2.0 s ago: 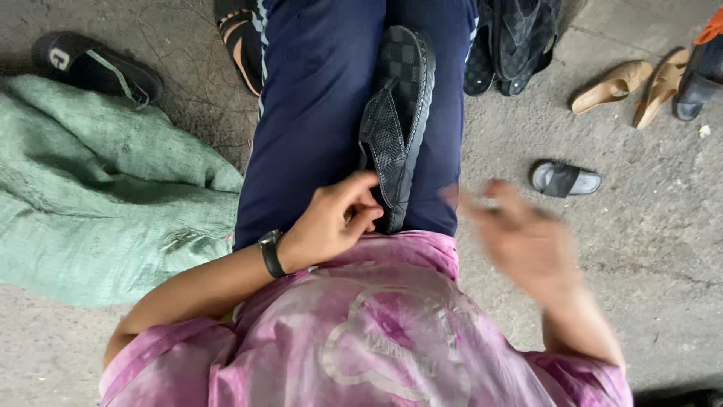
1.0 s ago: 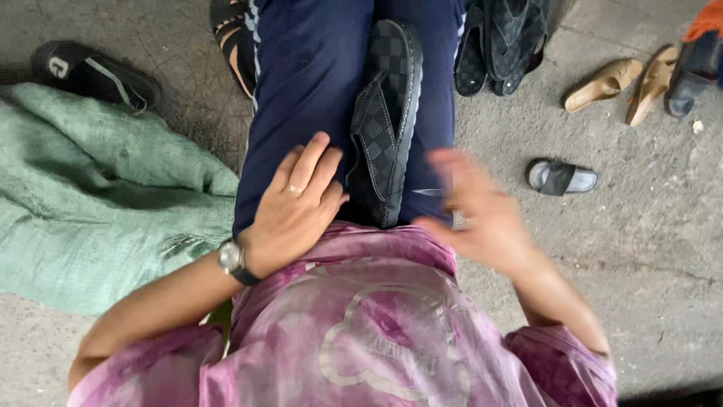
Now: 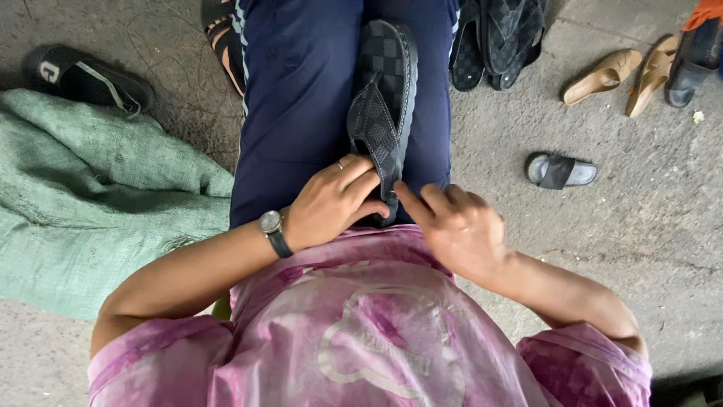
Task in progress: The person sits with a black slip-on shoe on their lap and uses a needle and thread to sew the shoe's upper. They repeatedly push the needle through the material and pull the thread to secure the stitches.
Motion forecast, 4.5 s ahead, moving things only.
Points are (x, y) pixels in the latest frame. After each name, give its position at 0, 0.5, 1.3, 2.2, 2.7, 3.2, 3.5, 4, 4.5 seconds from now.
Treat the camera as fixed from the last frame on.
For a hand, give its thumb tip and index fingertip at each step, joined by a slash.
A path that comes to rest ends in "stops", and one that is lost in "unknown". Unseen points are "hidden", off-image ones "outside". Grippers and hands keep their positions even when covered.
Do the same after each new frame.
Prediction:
black checkered slip-on shoe: (382, 120) (388, 133) (386, 127) (382, 121) (385, 125) (385, 125) (385, 125) (389, 118) (386, 124)
sewing awl needle: (395, 194) (395, 199) (408, 219) hidden hidden (413, 218) (409, 213) (403, 204) (396, 194)
left hand: (393, 209)/(378, 184) (370, 229)/(373, 227) (361, 198)/(373, 190) (369, 205)/(371, 197) (309, 185)/(304, 180) (362, 213)/(351, 232) (271, 100)/(273, 127) (401, 210)/(392, 173) (369, 203)/(369, 187)
right hand: (429, 208)/(398, 189) (404, 208)/(399, 202) (401, 223)/(398, 212) (414, 212)/(409, 211) (598, 154)/(601, 142) (413, 195)/(398, 174) (405, 194)/(388, 170) (419, 202)/(398, 190) (405, 202)/(397, 189)

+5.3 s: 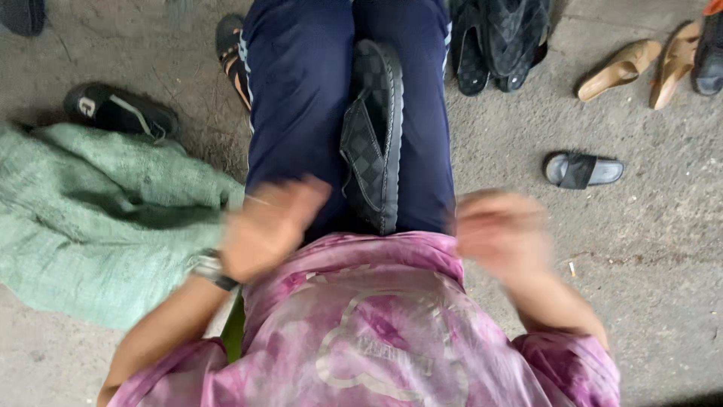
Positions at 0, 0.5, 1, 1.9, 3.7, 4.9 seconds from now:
sewing awl needle: (399, 213) (405, 221) (391, 195) (395, 198) hidden hidden
left hand: (283, 203)/(300, 181) (351, 223)/(341, 235) (333, 174)/(330, 150) (374, 212)/(371, 184) (297, 177)/(292, 169) (390, 208)/(374, 185)
right hand: (482, 230)/(481, 205) (406, 196)/(387, 177) (418, 202)/(391, 187) (409, 202)/(402, 200) (512, 160)/(508, 132) (410, 197)/(392, 186)

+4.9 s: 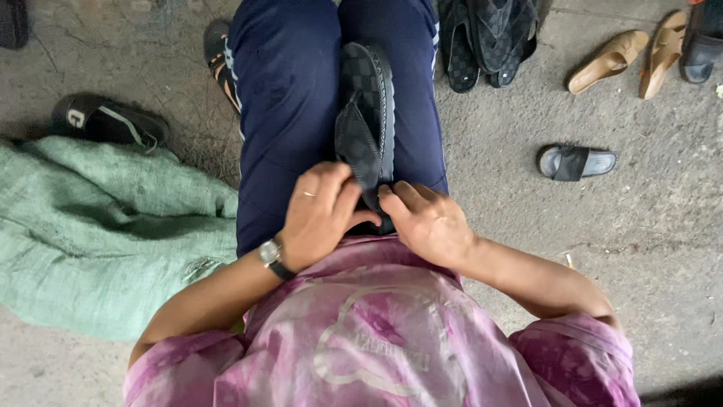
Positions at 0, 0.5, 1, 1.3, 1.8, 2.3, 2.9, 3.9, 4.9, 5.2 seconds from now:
black checkered slip-on shoe: (366, 136) (363, 137) (364, 140) (366, 138) (366, 138) (367, 135) (367, 135) (356, 147) (366, 141) (366, 141)
sewing awl needle: hidden (384, 195) (400, 202) (630, 198) (392, 216) (385, 195) hidden (389, 204) (390, 199) (391, 198)
left hand: (379, 213)/(363, 191) (366, 213)/(356, 187) (340, 217)/(357, 197) (182, 168)/(179, 150) (320, 197)/(329, 218) (368, 211)/(371, 166) (387, 207)/(391, 167) (345, 230)/(343, 229) (296, 199)/(319, 185) (304, 194)/(303, 167)
right hand: (398, 201)/(380, 192) (413, 202)/(394, 191) (404, 207)/(396, 197) (580, 171)/(580, 170) (399, 193)/(375, 174) (420, 199)/(390, 191) (401, 197)/(387, 189) (389, 215)/(385, 198) (438, 253)/(421, 222) (421, 206)/(393, 196)

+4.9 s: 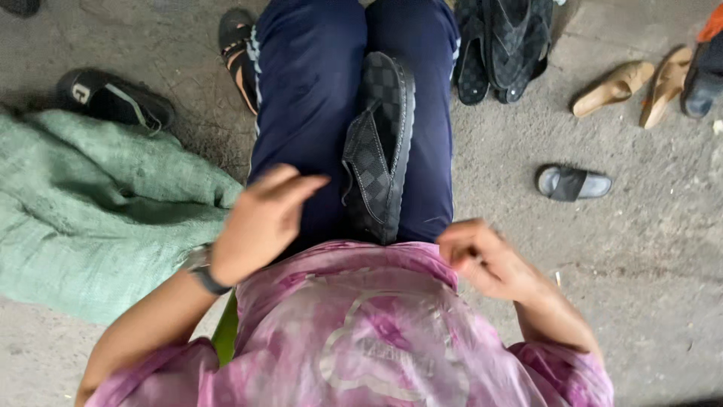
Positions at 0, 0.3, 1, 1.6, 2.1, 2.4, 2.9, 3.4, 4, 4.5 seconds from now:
black checkered slip-on shoe: (380, 147) (380, 147) (381, 142) (372, 160) (372, 160) (378, 155) (383, 145) stops
sewing awl needle: (397, 205) (398, 204) hidden hidden hidden (400, 206) (401, 219) (403, 235) (403, 225) (402, 216)
thin dark thread: hidden hidden hidden (260, 250) hidden hidden hidden hidden (494, 173) hidden
left hand: (303, 198)/(328, 185) (313, 194)/(315, 167) (385, 226)/(370, 200) (213, 258)/(205, 261) (66, 162)/(46, 152) (358, 212)/(357, 205) (371, 219)/(366, 197) (348, 208)/(370, 198) (213, 153)/(223, 111) (366, 229)/(373, 229)
right hand: (440, 263)/(425, 230) (427, 215)/(400, 202) (400, 212)/(391, 205) (329, 270)/(312, 243) (371, 232)/(360, 210) (410, 218)/(411, 212) (420, 216)/(397, 201) (403, 245)/(397, 240) (584, 149)/(595, 127) (400, 189)/(385, 165)

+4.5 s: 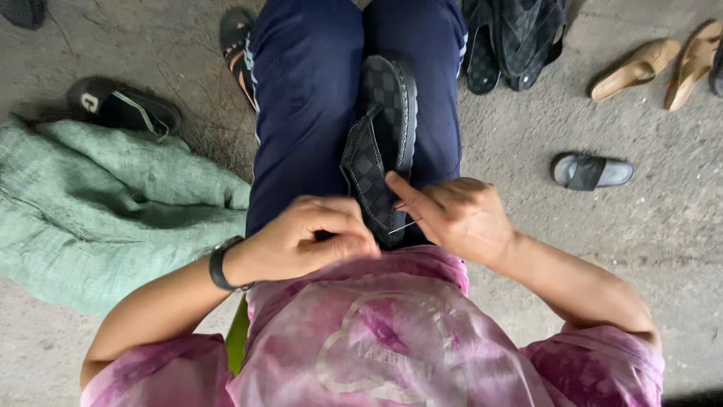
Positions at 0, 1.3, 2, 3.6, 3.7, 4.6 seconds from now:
sewing awl needle: (406, 226) hidden hidden (676, 230) (683, 211) hidden
thin dark thread: hidden hidden hidden (520, 206) (501, 199) (351, 145)
left hand: (367, 244)/(374, 244) (400, 227)/(390, 193) (374, 220)/(369, 206) (159, 175)/(158, 139) (247, 175)/(233, 154) (383, 239)/(419, 176)
right hand: (403, 198)/(387, 175) (425, 218)/(406, 207) (447, 221)/(422, 207) (710, 223)/(696, 226) (608, 206)/(604, 187) (439, 209)/(408, 197)

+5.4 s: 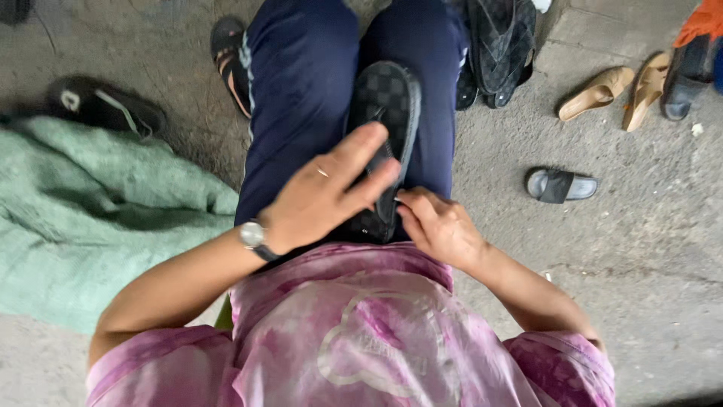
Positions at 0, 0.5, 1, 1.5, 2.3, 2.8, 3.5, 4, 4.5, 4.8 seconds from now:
left hand: (380, 204)/(397, 167) (326, 199)/(317, 184) (362, 212)/(354, 195) (354, 211)/(357, 210) (295, 171)/(293, 154) (286, 119)/(292, 144) (380, 211)/(362, 186) (351, 200)/(353, 187) (345, 213)/(347, 210) (353, 204)/(357, 198)
right hand: (399, 211)/(395, 195) (398, 209)/(396, 208) (396, 211)/(392, 193) (429, 256)/(394, 237) (508, 164)/(521, 138) (400, 186)/(385, 164) (400, 202)/(387, 191) (399, 200)/(393, 189) (403, 204)/(394, 195) (395, 207)/(395, 190)

